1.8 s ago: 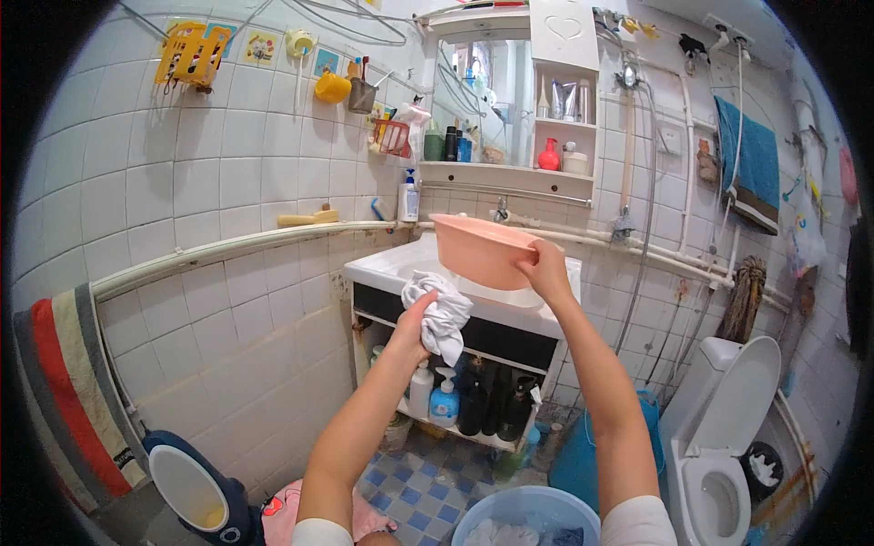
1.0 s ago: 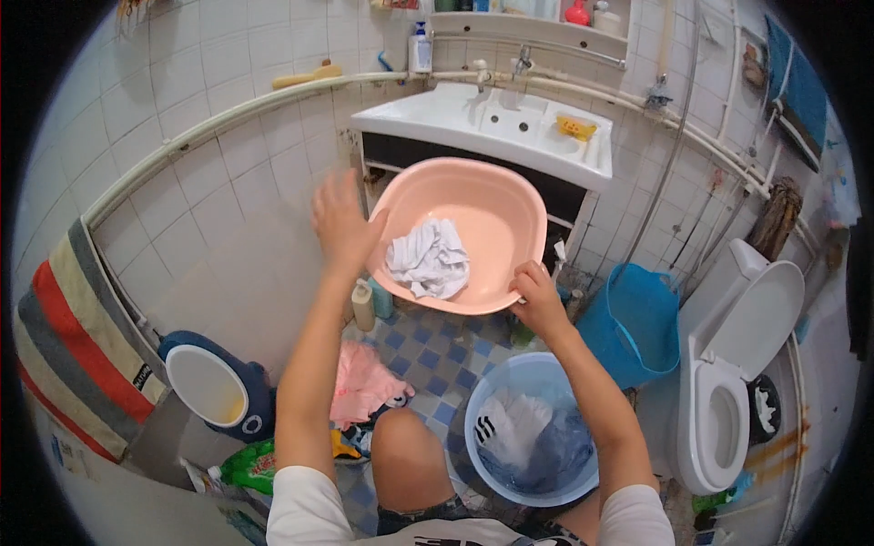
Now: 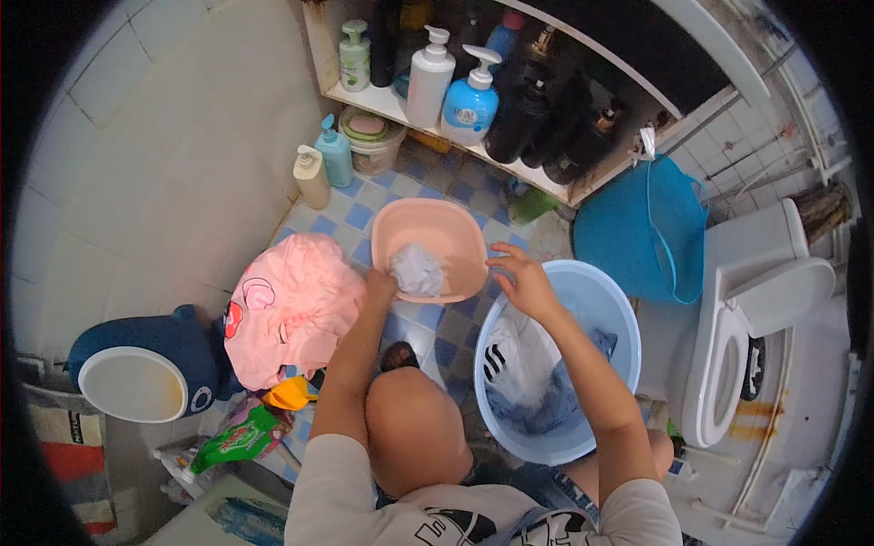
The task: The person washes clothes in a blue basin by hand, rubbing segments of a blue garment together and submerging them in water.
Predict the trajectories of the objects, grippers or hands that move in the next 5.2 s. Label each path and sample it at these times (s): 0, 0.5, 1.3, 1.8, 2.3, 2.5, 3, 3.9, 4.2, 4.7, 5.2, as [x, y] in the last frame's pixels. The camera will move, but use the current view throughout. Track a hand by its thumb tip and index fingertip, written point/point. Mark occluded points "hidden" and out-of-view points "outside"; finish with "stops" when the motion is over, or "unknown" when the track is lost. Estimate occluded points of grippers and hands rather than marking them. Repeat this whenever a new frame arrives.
white garment with black stripes: [519, 355] [530, 354] [593, 379] [581, 362] [612, 373] [633, 375] [616, 383] [648, 403] stops
blue garment: [553, 400] [553, 400] [553, 400] [553, 400] [553, 400] [553, 400] [552, 390] [569, 385] [573, 390] [598, 399] [614, 404]
left hand: [385, 274]/[382, 270] [447, 248]/[444, 239] [553, 342]/[553, 327] [520, 353]/[525, 338] [532, 299]/[530, 291] [546, 293]/[546, 289] [537, 332]/[545, 319] [523, 353]/[526, 343] [539, 374]/[559, 359] [573, 357]/[582, 345] [600, 363]/[604, 344]
right hand: [503, 276]/[491, 263] [508, 331]/[512, 317] [613, 332]/[613, 320] [547, 371]/[546, 358] [627, 341]/[626, 333] [656, 336]/[655, 330] [560, 408]/[563, 397] [585, 373]/[586, 369] [608, 348]/[607, 346] [640, 340]/[635, 339] [638, 346]/[634, 340]

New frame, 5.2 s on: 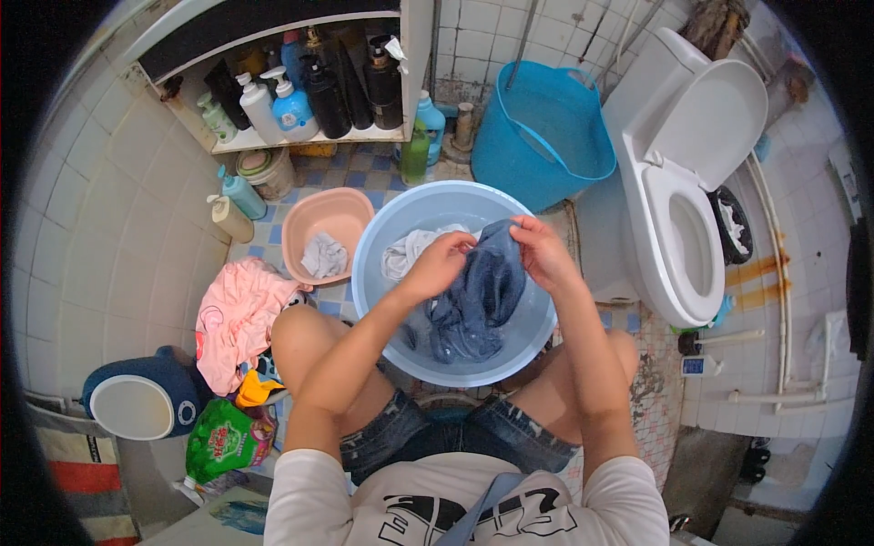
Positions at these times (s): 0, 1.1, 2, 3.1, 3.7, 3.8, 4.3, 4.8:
blue garment: [483, 289] [476, 275] [461, 301] [459, 301] [473, 304] [465, 306] [455, 301] [454, 301]
left hand: [474, 260]/[477, 242] [438, 262]/[432, 258] [443, 257]/[459, 253] [477, 296]/[489, 294] [430, 264]/[445, 258] [462, 283]/[476, 279] [476, 294]/[493, 290] [460, 282]/[479, 273]
right hand: [511, 228]/[504, 224] [538, 211]/[522, 216] [465, 276]/[454, 262] [490, 267]/[485, 256] [452, 302]/[444, 277] [472, 282]/[467, 261] [485, 265]/[480, 250] [478, 273]/[469, 257]

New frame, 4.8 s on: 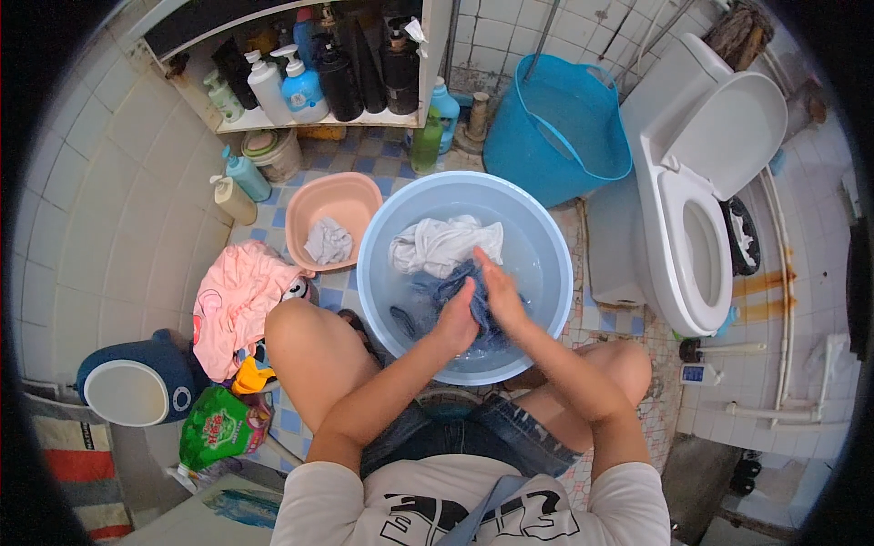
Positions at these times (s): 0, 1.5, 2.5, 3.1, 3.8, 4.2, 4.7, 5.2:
blue garment: [462, 298] [464, 293] [456, 300] [468, 302] [455, 301] [454, 301] [453, 301] [480, 301]
left hand: [468, 277]/[486, 268] [466, 263]/[472, 252] [465, 282]/[479, 275] [453, 264]/[464, 257] [474, 286]/[484, 276] [471, 284]/[482, 273] [466, 280]/[480, 273] [456, 266]/[478, 269]
right hand: [486, 268]/[477, 251] [472, 280]/[486, 256] [481, 278]/[480, 258] [465, 299]/[467, 269] [487, 267]/[483, 251] [490, 261]/[487, 244] [485, 274]/[482, 253] [520, 245]/[502, 248]

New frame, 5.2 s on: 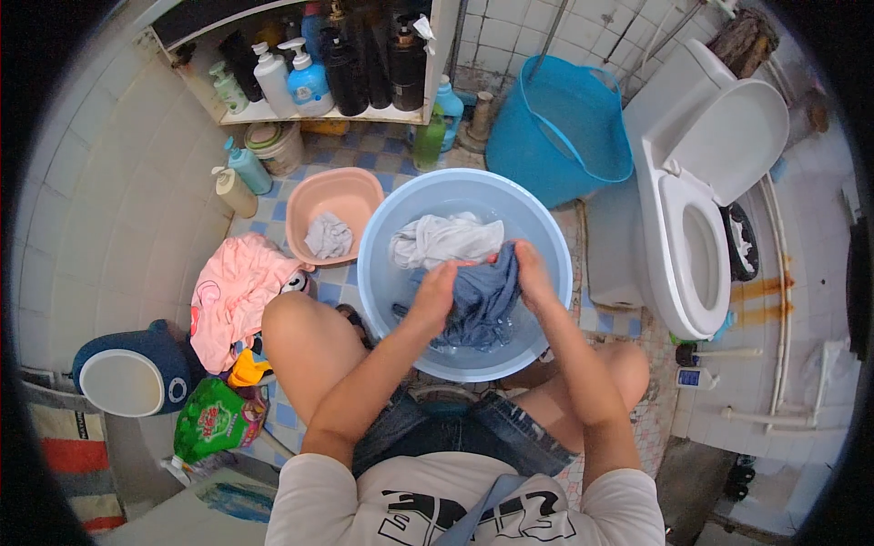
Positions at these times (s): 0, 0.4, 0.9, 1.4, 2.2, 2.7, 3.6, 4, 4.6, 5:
blue garment: [478, 298] [480, 300] [455, 282] [467, 290] [466, 304] [471, 303] [473, 305] [461, 311] stops
left hand: [455, 262]/[477, 265] [471, 278]/[459, 274] [392, 217]/[405, 225] [434, 243]/[431, 240] [426, 248]/[439, 247] [439, 253]/[449, 253] [443, 260]/[459, 260] [471, 277]/[476, 275] [451, 264]/[459, 263] [473, 284]/[484, 283]
right hand: [519, 243]/[501, 246] [514, 245]/[508, 243] [506, 274]/[504, 272] [518, 252]/[522, 250] [445, 294]/[439, 263] [450, 306]/[452, 271] [453, 306]/[455, 275] [484, 272]/[483, 253] [466, 291]/[466, 264] [498, 264]/[495, 250]

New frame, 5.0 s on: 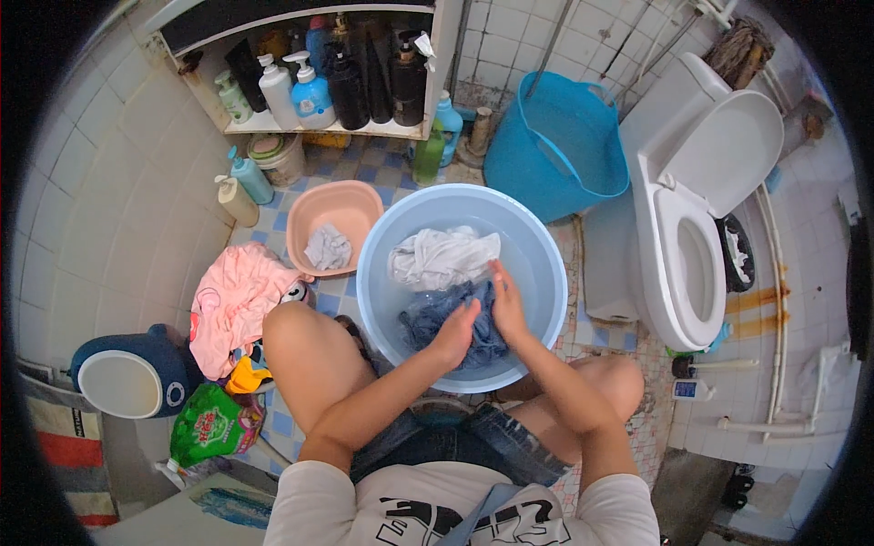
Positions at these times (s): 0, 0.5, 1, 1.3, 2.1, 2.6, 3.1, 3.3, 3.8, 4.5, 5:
blue garment: [455, 322] [475, 317] [463, 312] [466, 304] [459, 325] [457, 328] [456, 325] [456, 328] [455, 327] [459, 325] [463, 324]
left hand: [470, 298]/[481, 297] [458, 276]/[466, 277] [451, 268]/[446, 269] [450, 262]/[452, 257] [457, 285]/[467, 282] [463, 291]/[473, 289] [467, 293]/[476, 292] [453, 284]/[466, 285] [452, 284]/[462, 282] [462, 293]/[478, 294] [458, 289]/[472, 291]
right hand: [496, 278]/[492, 264] [512, 257]/[496, 267] [486, 301]/[494, 294] [493, 275]/[494, 267] [465, 301]/[464, 275] [470, 291]/[472, 272] [471, 290]/[474, 269] [457, 306]/[459, 283] [460, 303]/[464, 278] [477, 287]/[476, 274] [482, 281]/[480, 272]

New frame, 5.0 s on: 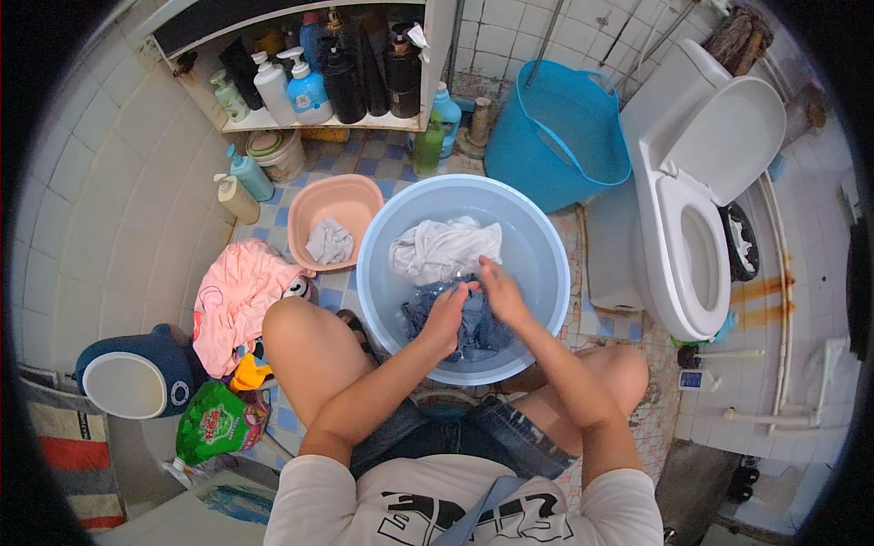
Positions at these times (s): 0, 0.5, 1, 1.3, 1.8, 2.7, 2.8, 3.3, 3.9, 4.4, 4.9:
left hand: [457, 280]/[472, 282] [473, 285]/[466, 279] [453, 269]/[454, 265] [443, 266]/[458, 271] [434, 267]/[452, 270] [453, 302]/[445, 276] [443, 297]/[436, 275] [461, 271]/[461, 269] [454, 264]/[471, 263] [455, 264]/[474, 262] [465, 275]/[482, 272]
right hand: [481, 271]/[479, 262] [485, 285]/[488, 283] [463, 288]/[466, 263] [458, 297]/[461, 267] [450, 307]/[445, 275] [476, 298]/[483, 277] [480, 297]/[488, 283] [504, 254]/[516, 264] [460, 288]/[464, 271] [473, 283]/[475, 257] [483, 267]/[480, 250]

